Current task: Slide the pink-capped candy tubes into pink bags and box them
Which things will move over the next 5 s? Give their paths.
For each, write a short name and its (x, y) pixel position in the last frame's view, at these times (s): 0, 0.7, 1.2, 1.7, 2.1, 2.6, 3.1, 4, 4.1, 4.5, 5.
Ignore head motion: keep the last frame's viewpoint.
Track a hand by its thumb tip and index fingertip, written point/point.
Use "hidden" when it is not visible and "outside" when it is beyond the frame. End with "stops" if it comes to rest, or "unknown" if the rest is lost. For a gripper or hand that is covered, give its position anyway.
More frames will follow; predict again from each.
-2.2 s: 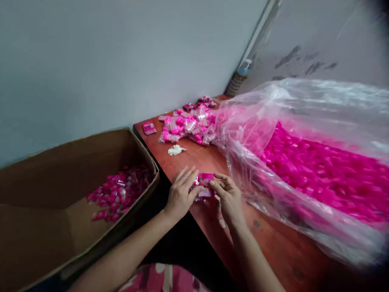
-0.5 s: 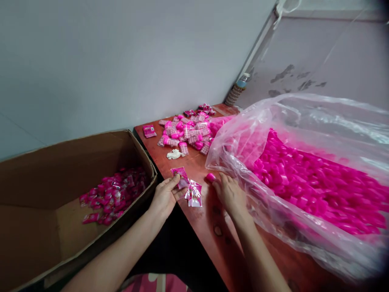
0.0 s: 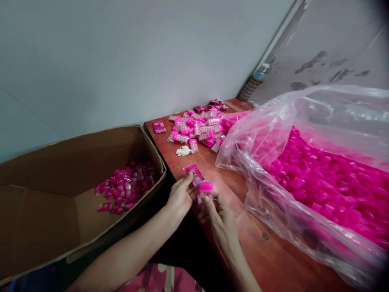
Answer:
pink printed bag: (193, 174) (200, 174) (204, 177) (200, 179) (196, 181) (153, 169) hidden hidden hidden hidden hidden
pink-capped candy tube: (205, 192) (205, 193) (206, 196) (204, 192) (198, 193) (154, 169) hidden hidden hidden hidden hidden
pink printed bag: hidden hidden hidden hidden hidden hidden (205, 191) (207, 183) (205, 182) (191, 182) (179, 174)
left hand: (193, 173)/(193, 175) (204, 182)/(203, 189) (210, 188)/(208, 198) (206, 188)/(206, 195) (200, 188)/(201, 195) (166, 176)/(173, 173) (205, 195)/(208, 191) (203, 188)/(203, 176) (201, 184)/(202, 182) (189, 177)/(190, 185) (176, 169)/(177, 174)
right hand: (205, 198)/(204, 196) (203, 198)/(202, 198) (209, 196)/(205, 201) (206, 199)/(209, 195) (202, 202)/(206, 194) (216, 196)/(217, 194) (221, 197)/(219, 198) (212, 184)/(217, 178) (210, 181)/(216, 176) (205, 174)/(210, 169) (214, 150)/(220, 151)

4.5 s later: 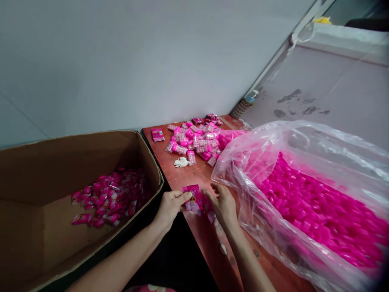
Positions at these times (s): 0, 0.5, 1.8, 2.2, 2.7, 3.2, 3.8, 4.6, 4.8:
pink printed bag: (192, 197) (180, 188) (202, 194) (205, 192) (208, 196) (207, 198) (191, 196) hidden hidden
pink-capped candy tube: hidden (214, 161) (212, 210) (211, 209) (213, 210) (210, 207) (195, 202) hidden hidden
pink printed bag: hidden hidden hidden hidden hidden hidden hidden (214, 210) (216, 200)
left hand: (192, 192)/(192, 200) (179, 183)/(179, 188) (209, 195)/(208, 197) (215, 202)/(212, 208) (217, 208)/(215, 211) (217, 212)/(215, 217) (194, 203)/(196, 205) (212, 210)/(218, 208) (214, 209)/(217, 199)
right hand: (206, 188)/(209, 184) (211, 164)/(217, 165) (209, 217)/(208, 216) (209, 218)/(207, 217) (209, 218)/(207, 218) (206, 217)/(208, 219) (208, 215)/(210, 214) (222, 211)/(222, 207) (222, 204)/(223, 199)

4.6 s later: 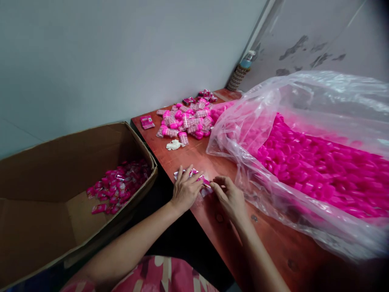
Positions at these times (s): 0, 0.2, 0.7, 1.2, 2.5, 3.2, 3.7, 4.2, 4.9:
pink printed bag: (205, 184) (205, 175) (181, 170) (164, 161) (186, 167) (186, 170) hidden hidden hidden
pink-capped candy tube: (184, 139) (184, 139) (184, 139) (193, 144) (191, 179) (189, 179) hidden hidden hidden
left hand: (203, 185)/(210, 182) (203, 182)/(206, 173) (182, 171)/(184, 176) (164, 160)/(164, 164) (191, 172)/(189, 181) (192, 175)/(195, 182) (178, 173)/(176, 164) (197, 182)/(201, 178) (186, 176)/(189, 180)
right hand: (212, 184)/(214, 180) (212, 177)/(214, 172) (186, 145)/(188, 149) (187, 147)/(190, 151) (190, 184)/(188, 187) (194, 186)/(195, 181) (209, 176)/(208, 181) (210, 179)/(210, 178) (190, 174)/(195, 169)

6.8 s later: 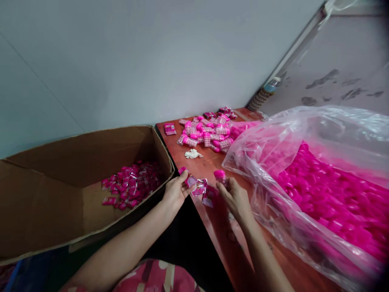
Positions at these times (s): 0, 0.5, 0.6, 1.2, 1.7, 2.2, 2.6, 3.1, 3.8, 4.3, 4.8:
pink printed bag: (187, 178) (193, 179) (193, 179) (193, 180) (196, 180) (196, 179) (196, 179) (200, 179) (207, 180) (204, 184) hidden
pink-capped candy tube: (221, 178) (204, 193) (203, 193) (228, 191) (210, 194) (206, 194) (209, 193) (206, 192) (209, 194) (207, 193) hidden
left hand: (188, 172)/(186, 174) (194, 174)/(193, 177) (193, 174)/(193, 176) (193, 173)/(192, 175) (195, 174)/(195, 176) (195, 174)/(196, 176) (195, 173)/(195, 175) (199, 175)/(200, 178) (212, 188)/(210, 195) (209, 189)/(209, 198) (199, 186)/(198, 177)
right hand: (218, 183)/(220, 185) (204, 198)/(202, 198) (205, 197)/(201, 198) (233, 196)/(232, 189) (209, 199)/(207, 201) (203, 198)/(203, 198) (206, 197)/(205, 197) (204, 198)/(203, 198) (206, 199)/(204, 201) (209, 201)/(210, 196) (234, 197)/(232, 201)

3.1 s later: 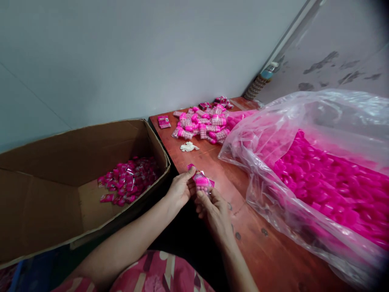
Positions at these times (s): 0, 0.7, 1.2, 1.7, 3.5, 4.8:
pink printed bag: hidden hidden hidden (208, 188) (197, 169) (182, 164)
pink-capped candy tube: hidden hidden hidden hidden (212, 138) (207, 181)
left hand: (195, 168)/(197, 171) (208, 181)/(207, 188) (205, 183)/(206, 191) (195, 179)/(194, 170) (198, 172)/(198, 179) (184, 165)/(184, 167)
right hand: (200, 191)/(199, 191) (203, 192)/(201, 194) (206, 194)/(207, 189) (231, 188)/(229, 192) (217, 132)/(222, 138) (210, 184)/(206, 190)

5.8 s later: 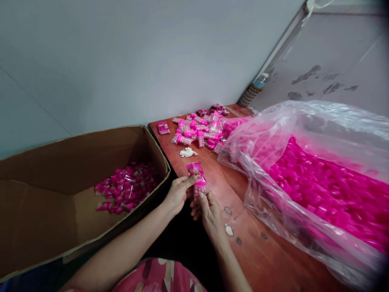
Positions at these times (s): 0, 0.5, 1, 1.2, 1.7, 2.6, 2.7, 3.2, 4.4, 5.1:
pink printed bag: (196, 174) (199, 178) (201, 177) (202, 177) (201, 181) (144, 165) hidden hidden hidden hidden
pink-capped candy tube: (199, 190) (200, 192) (202, 189) (203, 187) (202, 186) (144, 166) hidden hidden hidden hidden
pink printed bag: hidden hidden hidden hidden hidden (198, 181) (198, 181) (201, 185) (206, 185) (190, 179)
left hand: (197, 177)/(198, 184) (203, 182)/(202, 189) (207, 185)/(206, 190) (208, 186)/(207, 193) (207, 188)/(205, 198) (184, 178)/(185, 170) (196, 183)/(194, 171) (196, 184)/(197, 178) (201, 188)/(206, 182) (190, 178)/(191, 185)
right hand: (200, 193)/(197, 195) (202, 194)/(197, 197) (204, 194)/(199, 198) (204, 195)/(200, 198) (206, 195)/(207, 194) (218, 195)/(217, 198) (217, 195)/(215, 199) (209, 189)/(205, 186) (209, 185)/(212, 179) (200, 144)/(203, 146)

